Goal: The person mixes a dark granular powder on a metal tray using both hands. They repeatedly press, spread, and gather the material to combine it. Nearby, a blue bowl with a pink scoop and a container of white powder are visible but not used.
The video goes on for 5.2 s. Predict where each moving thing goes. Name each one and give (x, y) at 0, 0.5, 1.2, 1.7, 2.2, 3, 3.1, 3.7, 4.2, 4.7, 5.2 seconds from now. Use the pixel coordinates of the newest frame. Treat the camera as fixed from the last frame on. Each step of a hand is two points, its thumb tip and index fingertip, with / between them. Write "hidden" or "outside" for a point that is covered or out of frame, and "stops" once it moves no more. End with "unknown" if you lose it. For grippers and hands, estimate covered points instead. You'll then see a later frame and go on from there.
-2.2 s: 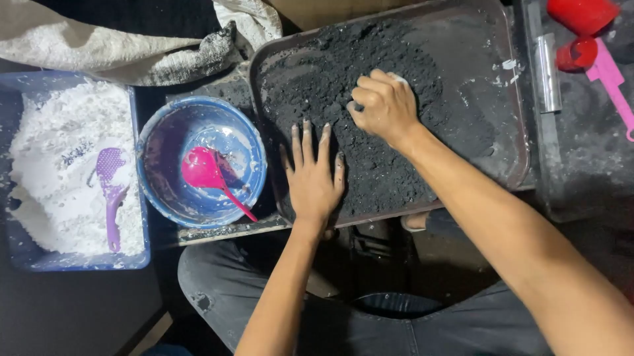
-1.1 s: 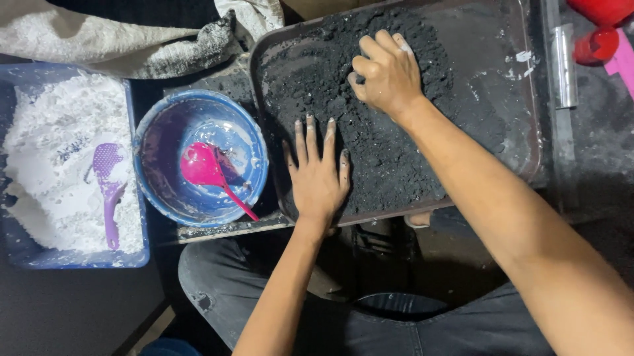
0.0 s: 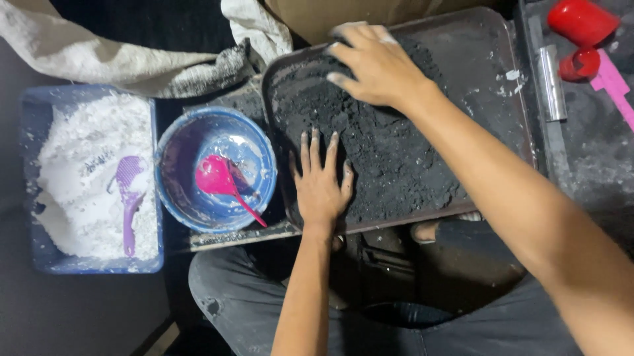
right hand: (330, 81)/(331, 52) (364, 70)/(365, 54) (370, 119)/(381, 124) (356, 91)/(369, 93) (389, 128)/(385, 88) (386, 142)/(386, 136) (388, 129)/(384, 130) (435, 143)/(438, 124) (396, 167)/(414, 150) (399, 136)/(398, 143) (378, 59)/(394, 47)

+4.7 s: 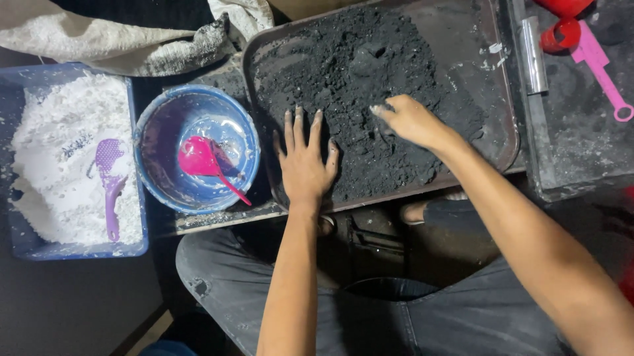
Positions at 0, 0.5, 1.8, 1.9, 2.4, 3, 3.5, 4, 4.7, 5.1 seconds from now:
right hand: (382, 113)/(382, 121) (358, 32)/(375, 20) (336, 53)/(347, 54) (333, 61)/(347, 55) (382, 132)/(387, 113) (351, 113)/(361, 115) (342, 104)/(367, 127) (335, 96)/(349, 99) (337, 68)/(349, 76) (356, 125)/(365, 118)

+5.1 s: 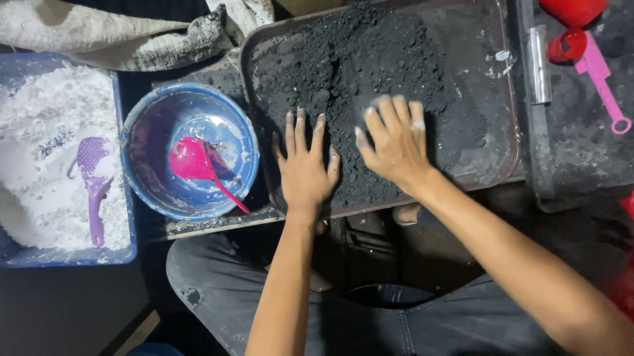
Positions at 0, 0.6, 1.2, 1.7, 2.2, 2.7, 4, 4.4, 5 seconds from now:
right hand: (361, 129)/(370, 122) (365, 94)/(355, 100) (374, 78)/(365, 76) (352, 120)/(363, 85) (365, 89)/(368, 100) (349, 107)/(357, 73) (397, 23)/(408, 11) (366, 14)/outside (324, 35)/(323, 31)

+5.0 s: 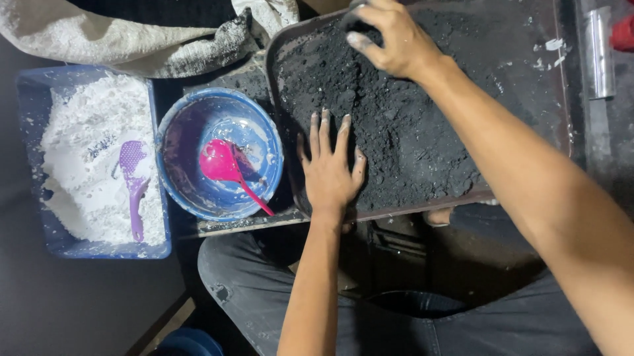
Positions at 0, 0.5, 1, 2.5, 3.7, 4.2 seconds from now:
right hand: (349, 35)/(349, 30) (352, 66)/(353, 69) (318, 72)/(319, 55) unknown

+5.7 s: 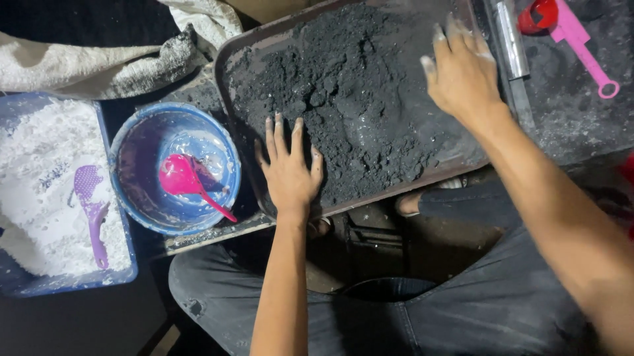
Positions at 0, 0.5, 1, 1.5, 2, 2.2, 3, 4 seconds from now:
right hand: (420, 60)/(435, 28) (463, 84)/(467, 64) (459, 66)/(467, 51) (470, 64)/(470, 67) (441, 62)/(441, 70) (362, 79)/(366, 87) (471, 85)/(460, 50) (429, 69)/(429, 56)

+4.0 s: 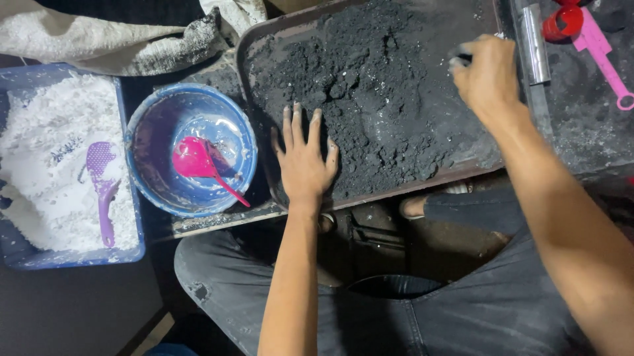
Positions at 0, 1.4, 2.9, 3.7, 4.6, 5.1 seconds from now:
dark granular powder mixture: (365, 97) (356, 101) (385, 94) (384, 92) (400, 94) (400, 86)
left hand: (331, 141)/(318, 111) (330, 142)/(317, 111) (385, 178)/(372, 133) (406, 138)/(400, 123) (373, 99)/(346, 58) (434, 114)/(388, 76)
right hand: (452, 68)/(454, 55) (350, 88)/(365, 92) (448, 135)/(464, 104) (454, 125)/(464, 100) (453, 122)/(463, 100) (454, 119)/(463, 97)

